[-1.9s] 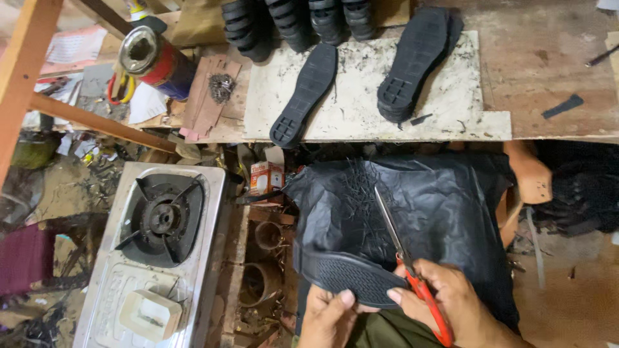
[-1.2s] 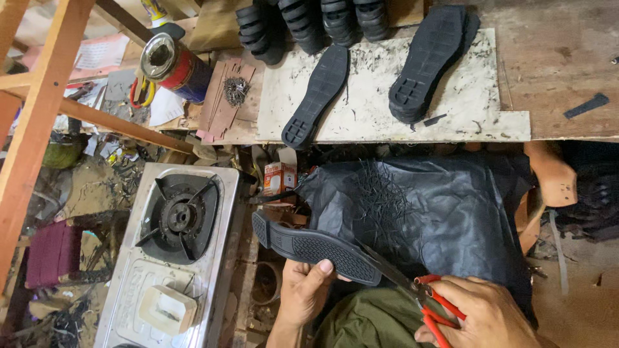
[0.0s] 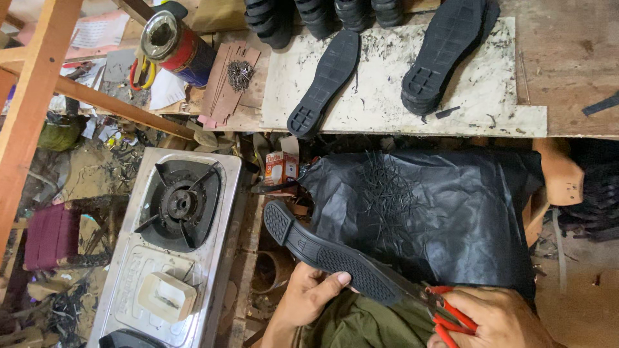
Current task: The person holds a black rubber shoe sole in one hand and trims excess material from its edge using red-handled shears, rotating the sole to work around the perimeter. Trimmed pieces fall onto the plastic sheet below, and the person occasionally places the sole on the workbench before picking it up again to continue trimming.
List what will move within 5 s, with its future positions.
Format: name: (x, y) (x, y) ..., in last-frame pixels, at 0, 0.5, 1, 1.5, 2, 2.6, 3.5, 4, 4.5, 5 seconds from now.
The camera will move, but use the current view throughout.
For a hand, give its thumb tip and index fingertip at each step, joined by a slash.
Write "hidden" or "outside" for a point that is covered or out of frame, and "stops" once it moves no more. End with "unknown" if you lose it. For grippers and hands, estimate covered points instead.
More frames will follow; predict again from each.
red-handled shears: (428, 301) (427, 301) (428, 303) (425, 303) (413, 273) (428, 289) (445, 300) (461, 283) (419, 262) (421, 260)
black rubber shoe sole: (329, 255) (342, 264) (345, 265) (368, 265) (369, 260) (362, 279) (366, 291) (340, 271) (350, 263) (359, 279)
left hand: (346, 276)/(354, 268) (357, 292)/(365, 279) (358, 295)/(367, 280) (371, 287)/(377, 259) (342, 255)/(354, 237) (350, 275)/(360, 256) (363, 303)/(369, 279) (341, 294)/(349, 243) (313, 227)/(353, 211) (327, 235)/(370, 251)
right hand: (434, 340)/(429, 298) (437, 340)/(430, 294) (437, 345)/(434, 303) (417, 324)/(427, 307) (410, 313)/(421, 264) (435, 329)/(432, 285) (457, 328)/(461, 304) (470, 330)/(472, 290) (418, 292)/(433, 255) (421, 297)/(435, 255)

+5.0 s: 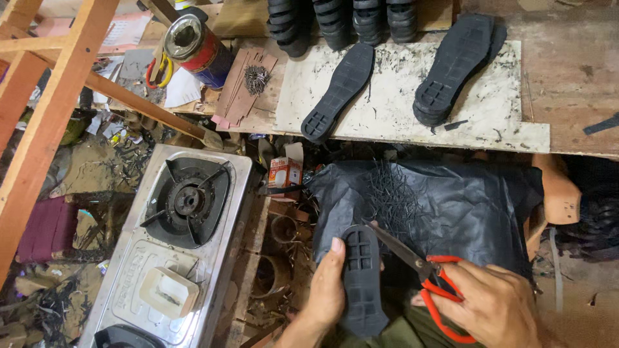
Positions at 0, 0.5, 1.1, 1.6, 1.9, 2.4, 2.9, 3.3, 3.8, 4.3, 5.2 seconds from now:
red-handled shears: (424, 268) (429, 268) (441, 276) (441, 272) (420, 281) (417, 281) (445, 270) (424, 270) (420, 272) (418, 273) (425, 287)
black rubber shoe sole: (363, 283) (360, 294) (355, 300) (351, 296) (365, 255) (382, 273) (361, 250) (337, 87) stops
black rubber shoe sole: (454, 65) (454, 65) (454, 65) (454, 65) (454, 65) (454, 65) (454, 65) (454, 65) (454, 65) (454, 65) (418, 232)
left hand: (333, 238)/(374, 256) (344, 243)/(378, 269) (348, 247)/(377, 283) (343, 242)/(377, 250) (323, 241)/(343, 209) (340, 255)/(363, 227) (348, 253)/(339, 213) (323, 126)/(302, 119) (315, 132)/(303, 127) (393, 121)/(381, 98) (414, 251)/(425, 233)
right hand: (422, 305)/(437, 263) (436, 301)/(452, 261) (454, 317)/(455, 303) (452, 311)/(465, 279) (415, 319)/(427, 277) (411, 317)/(424, 282) (435, 298)/(441, 280) (413, 293)/(427, 263) (414, 284)/(426, 265) (412, 278)/(425, 263) (410, 288)/(426, 266)

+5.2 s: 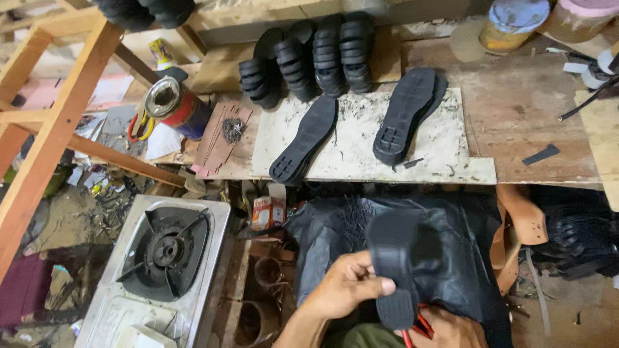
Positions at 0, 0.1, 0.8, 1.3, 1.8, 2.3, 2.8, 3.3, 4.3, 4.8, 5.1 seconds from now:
red-handled shears: (414, 321) (412, 313) (412, 328) (409, 336) (413, 341) (414, 346) (418, 343) (421, 346) (418, 334) (420, 324) (400, 311)
black rubber shoe sole: (394, 266) (372, 263) (324, 254) (336, 266) (338, 272) (341, 274) (341, 281) (366, 296) (372, 300) (351, 288) (353, 289)
left hand: (393, 285)/(402, 266) (371, 267)/(372, 245) (338, 280)/(335, 252) (347, 298)/(346, 272) (339, 286)/(342, 269) (342, 292)/(343, 271) (343, 291)/(336, 258) (369, 309)/(366, 278) (375, 316)/(372, 285) (336, 279)/(332, 249) (348, 293)/(343, 261)
right hand: (399, 324)/(412, 298) (406, 328)/(417, 306) outside/(416, 323) outside/(415, 328) outside/(416, 347) outside outside outside/(409, 335) outside/(412, 343) outside/(421, 334) outside/(408, 304)

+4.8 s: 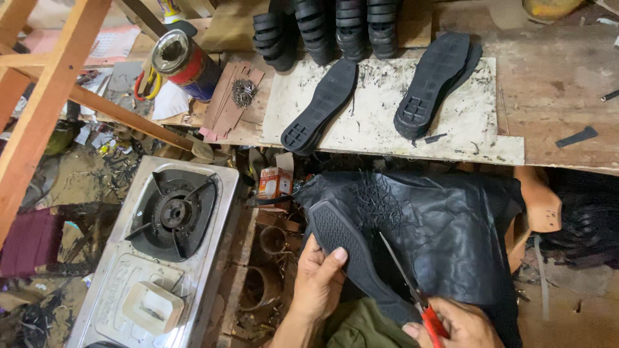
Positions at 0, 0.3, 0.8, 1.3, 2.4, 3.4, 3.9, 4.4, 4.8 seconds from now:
red-handled shears: (420, 300) (402, 286) (404, 298) (405, 295) (432, 313) (431, 319) (436, 316) (417, 252) (404, 285)
black rubber shoe sole: (358, 261) (359, 262) (356, 275) (360, 278) (347, 287) (347, 298) (349, 304) (365, 289) (338, 280)
left hand: (342, 251)/(339, 222) (353, 266)/(350, 235) (348, 273)/(349, 245) (350, 281)/(353, 253) (331, 287)/(340, 280) (336, 298)/(344, 294) (336, 302)/(345, 300) outside/(396, 340) (340, 289)/(345, 270)
right hand: (410, 329)/(420, 309) (396, 326)/(411, 280) (396, 337)/(407, 298) (400, 331)/(407, 296) (440, 336)/(436, 309) outside/(437, 317) outside/(457, 329) (402, 292)/(417, 296) (397, 325)/(406, 309)

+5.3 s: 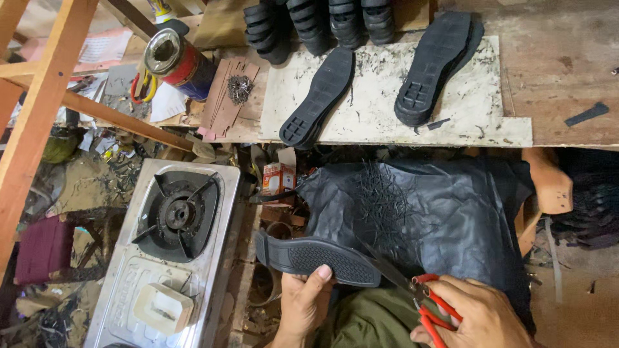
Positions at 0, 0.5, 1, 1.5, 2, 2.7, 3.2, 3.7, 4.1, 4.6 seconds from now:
red-handled shears: (415, 289) (417, 297) (424, 309) (429, 313) (408, 306) (411, 312) (413, 314) (414, 301) (396, 276) (419, 298)
black rubber shoe sole: (315, 258) (312, 261) (319, 266) (316, 260) (338, 268) (334, 269) (344, 279) (352, 269) (356, 261) (351, 281)
left hand: (324, 267)/(319, 248) (326, 271)/(325, 256) (333, 280)/(332, 259) (326, 269)/(322, 249) (355, 284)/(339, 249) (338, 274)/(330, 248) (346, 284)/(339, 254) (325, 255)/(327, 227) (343, 270)/(347, 239) (340, 284)/(347, 258)
right hand: (421, 336)/(420, 282) (423, 342)/(420, 289) outside/(427, 299) (443, 346)/(434, 316) (410, 347)/(413, 299) outside/(413, 307) outside/(414, 318) (412, 334)/(416, 303) (391, 319)/(405, 267) (423, 340)/(428, 306)

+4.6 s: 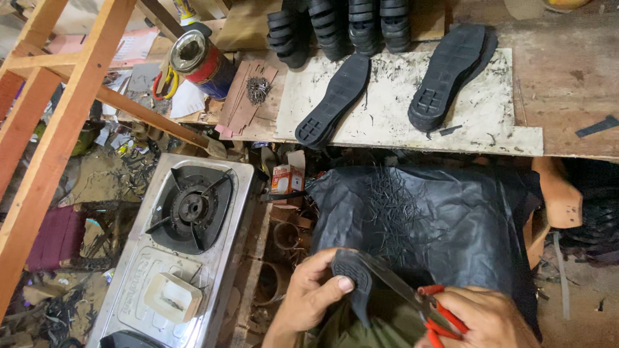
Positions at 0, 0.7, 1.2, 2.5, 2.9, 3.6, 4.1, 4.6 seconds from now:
red-handled shears: (425, 303) (426, 303) (452, 323) (424, 271) (437, 267) (417, 271) stops
black rubber shoe sole: (358, 280) (364, 288) (356, 296) (363, 285) (327, 190) (330, 99) stops
left hand: (348, 282)/(355, 258) (355, 293)/(366, 269) (352, 304)/(357, 280) (338, 243)/(378, 257) (312, 207)/(276, 173) (319, 132)/(298, 130) (319, 140)/(300, 132) (410, 130)/(388, 107)
right hand: (427, 345)/(433, 311) (437, 334)/(437, 290) outside/(496, 342) (420, 307)/(437, 266) (435, 289)/(449, 270) (416, 296)/(422, 283) (413, 292)/(426, 266) (412, 287)/(428, 269)

